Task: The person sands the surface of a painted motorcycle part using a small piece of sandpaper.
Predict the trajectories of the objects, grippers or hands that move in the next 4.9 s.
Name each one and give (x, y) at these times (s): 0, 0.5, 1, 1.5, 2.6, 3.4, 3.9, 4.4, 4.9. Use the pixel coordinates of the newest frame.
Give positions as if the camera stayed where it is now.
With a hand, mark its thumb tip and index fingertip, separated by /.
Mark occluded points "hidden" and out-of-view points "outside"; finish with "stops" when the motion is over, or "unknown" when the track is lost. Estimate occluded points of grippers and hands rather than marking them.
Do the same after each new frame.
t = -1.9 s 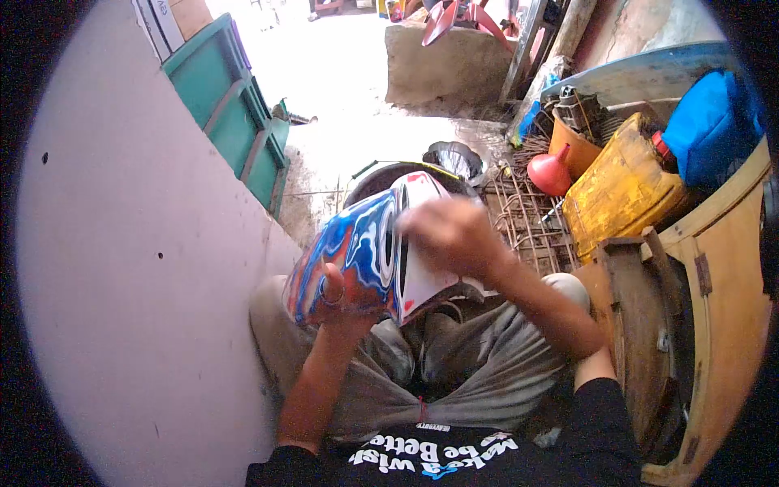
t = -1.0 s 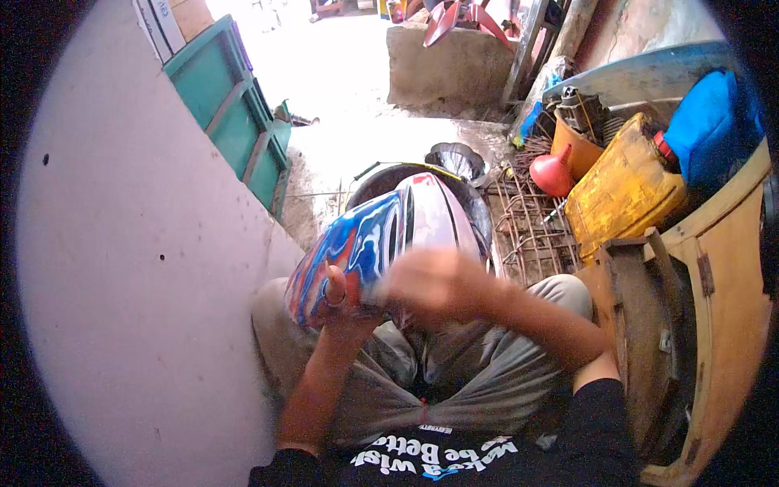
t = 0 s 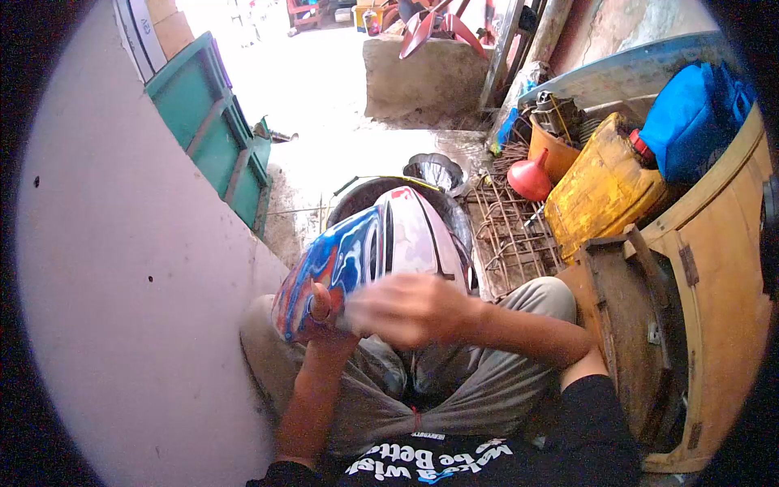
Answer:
small piece of sandpaper: (346, 320) (387, 232) (374, 252) (351, 317) (367, 280) (405, 209) (348, 319) (398, 215) (352, 299)
left hand: (311, 288)/(364, 255) (304, 291)/(362, 258) (308, 289)/(358, 245) (299, 292)/(350, 245) (303, 288)/(364, 245) (306, 292)/(355, 251) (299, 292)/(346, 249) (299, 291)/(358, 244) (298, 294)/(358, 251)
right hand: (372, 314)/(361, 306) (400, 243)/(394, 235) (390, 260)/(386, 251) (377, 315)/(372, 308) (385, 281)/(377, 277) (414, 228)/(409, 220) (371, 327)/(366, 320) (405, 232)/(398, 223) (382, 299)/(371, 292)

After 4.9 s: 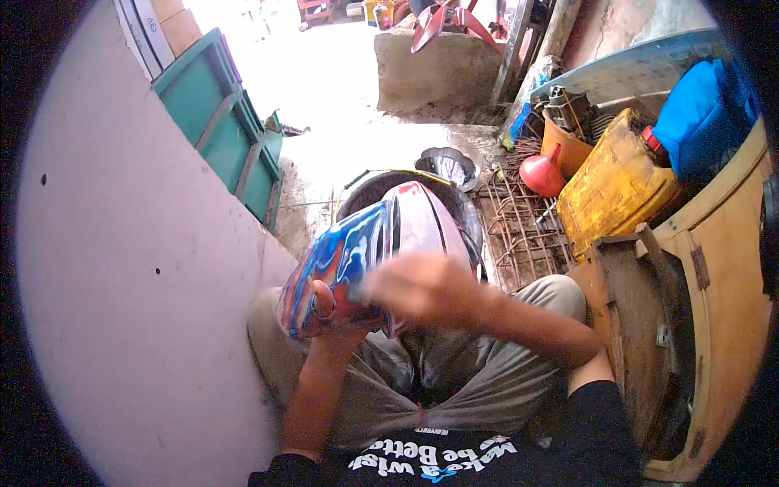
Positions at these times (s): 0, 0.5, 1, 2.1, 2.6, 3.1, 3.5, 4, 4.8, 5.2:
blue, red and white motorcycle fairing: (377, 258) (375, 258) (382, 260) (378, 262) (375, 257) (379, 260) (375, 261) (378, 258) (348, 264) (343, 267)
small piece of sandpaper: (358, 293) (371, 267) (412, 207) (378, 251) (352, 311) (391, 222) (369, 262) (356, 278) hidden hidden
left hand: (304, 287)/(366, 244) (308, 285)/(367, 240) (312, 291)/(373, 237) (314, 297)/(373, 243) (309, 280)/(354, 241) (307, 290)/(369, 239) (314, 288)/(368, 240) (291, 284)/(367, 244) (264, 280)/(327, 234) (258, 286)/(312, 248)
right hand: (388, 294)/(377, 286) (396, 269)/(386, 261) (420, 221)/(414, 212) (395, 264)/(383, 251) (381, 308)/(367, 298) (401, 224)/(393, 214) (395, 267)/(379, 259) (382, 281)/(368, 273) (429, 214)/(431, 211) (420, 251)/(422, 249)

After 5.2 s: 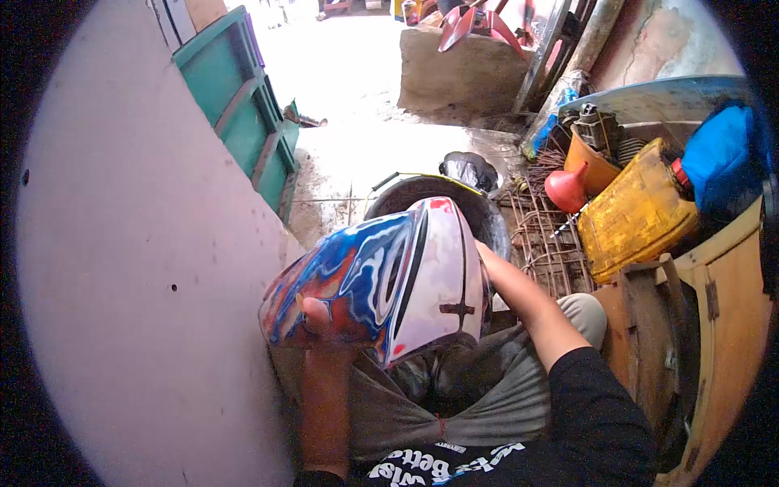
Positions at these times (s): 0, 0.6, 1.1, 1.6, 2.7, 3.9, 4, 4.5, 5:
blue, red and white motorcycle fairing: (382, 281) (384, 283) (399, 283) (403, 284) (413, 279) (413, 292) (414, 286) (414, 283) (411, 280)
small piece of sandpaper: hidden hidden (389, 322) (418, 243) (395, 345) (398, 261) (396, 314) (432, 265) (416, 292)
left hand: (289, 300)/(345, 258) (294, 310)/(352, 263) (317, 304)/(382, 243) (325, 300)/(384, 241) (328, 307)/(391, 253) (346, 317)/(413, 254) (343, 313)/(407, 254) (339, 308)/(404, 245) (338, 305)/(396, 248)
right hand: (442, 259)/(444, 256) (437, 203)/(439, 197) (421, 329)/(395, 319) (429, 256)/(420, 246) (427, 335)/(414, 330) (418, 271)/(404, 257) (422, 313)/(404, 307) (446, 280)/(434, 264) (437, 298)/(424, 289)

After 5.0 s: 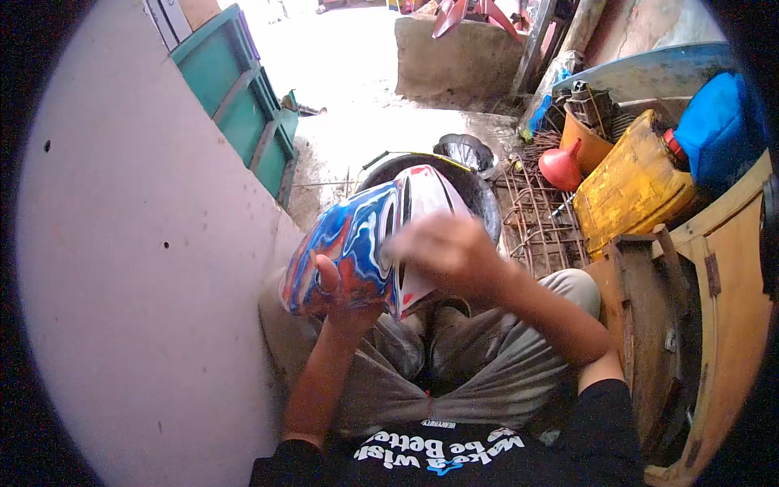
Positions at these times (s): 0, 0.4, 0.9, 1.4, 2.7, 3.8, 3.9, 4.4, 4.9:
small piece of sandpaper: (388, 252) (420, 200) (366, 321) (414, 213) (398, 228) (419, 205) (368, 304) (407, 216) (376, 285)
left hand: (309, 260)/(372, 214) (311, 259)/(378, 217) (312, 254)/(375, 215) (311, 259)/(375, 218) (314, 254)/(383, 222) (321, 255)/(389, 221) (318, 254)/(385, 222) (322, 256)/(382, 219) (327, 260)/(389, 227)
right hand: (409, 258)/(396, 250) (427, 212)/(417, 196) (395, 307)/(381, 300) (425, 223)/(412, 210) (417, 238)/(407, 229) (427, 232)/(418, 224) (396, 294)/(382, 288) (420, 229)/(410, 220) (401, 284)/(393, 275)

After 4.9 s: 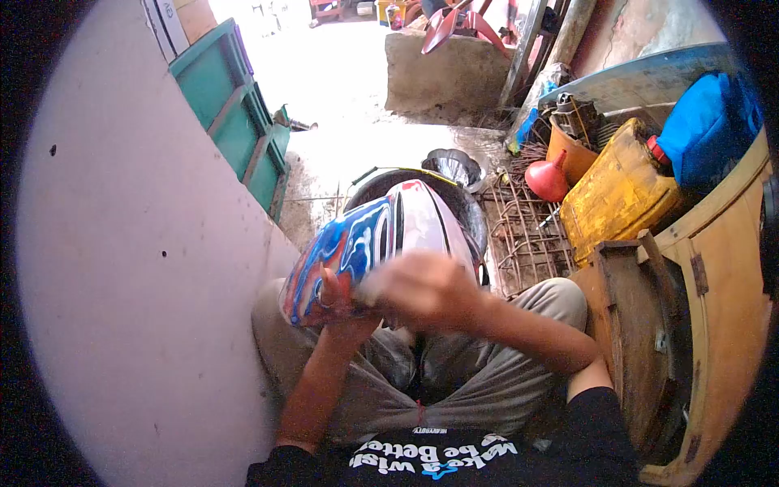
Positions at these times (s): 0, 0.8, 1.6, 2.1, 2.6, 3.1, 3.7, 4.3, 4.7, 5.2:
small piece of sandpaper: (364, 295) (370, 279) (414, 209) (367, 285) (417, 205) (360, 310) (383, 259) (417, 215) (409, 217) (354, 302)
left hand: (318, 272)/(377, 240) (315, 273)/(376, 238) (321, 281)/(373, 246) (311, 284)/(377, 238) (313, 286)/(378, 252) (310, 280)/(377, 245) (313, 277)/(379, 244) (313, 282)/(379, 241) (305, 281)/(377, 234) (313, 285)/(367, 234)
right hand: (387, 294)/(379, 285) (395, 274)/(387, 264) (420, 229)/(412, 220) (390, 292)/(380, 286) (421, 217)/(419, 211) (385, 316)/(375, 306) (400, 266)/(394, 258) (420, 220)/(413, 211) (410, 234)/(404, 226) (381, 296)/(370, 287)

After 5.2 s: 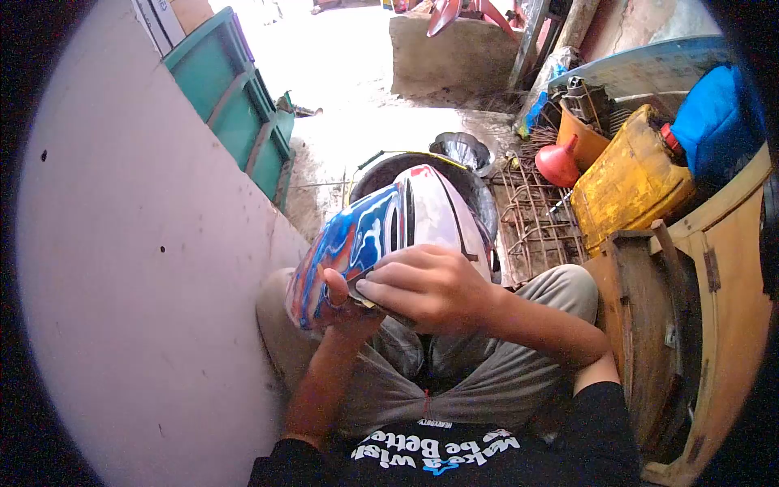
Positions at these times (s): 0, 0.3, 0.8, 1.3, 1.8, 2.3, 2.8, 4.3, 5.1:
blue, red and white motorcycle fairing: (389, 243) (393, 242) (393, 249) (386, 244) (386, 243) (387, 241) (391, 242) (402, 240) (411, 257)
small piece of sandpaper: (360, 293) (358, 281) (399, 215) (392, 258) (384, 274) (412, 210) (370, 293) (417, 192) (431, 232)
left hand: (317, 277)/(374, 220) (328, 279)/(387, 228) (317, 277)/(383, 219) (312, 268)/(375, 217) (312, 268)/(372, 213) (309, 259)/(381, 220) (317, 265)/(382, 229) (332, 241)/(388, 199) (355, 262)/(404, 210)
right hand: (388, 287)/(376, 277) (379, 284)/(363, 279) (407, 234)/(402, 225) (407, 267)/(404, 256) (409, 277)/(398, 266) (428, 225)/(417, 213) (394, 293)/(385, 285) (414, 192)/(422, 193) (428, 233)/(436, 225)

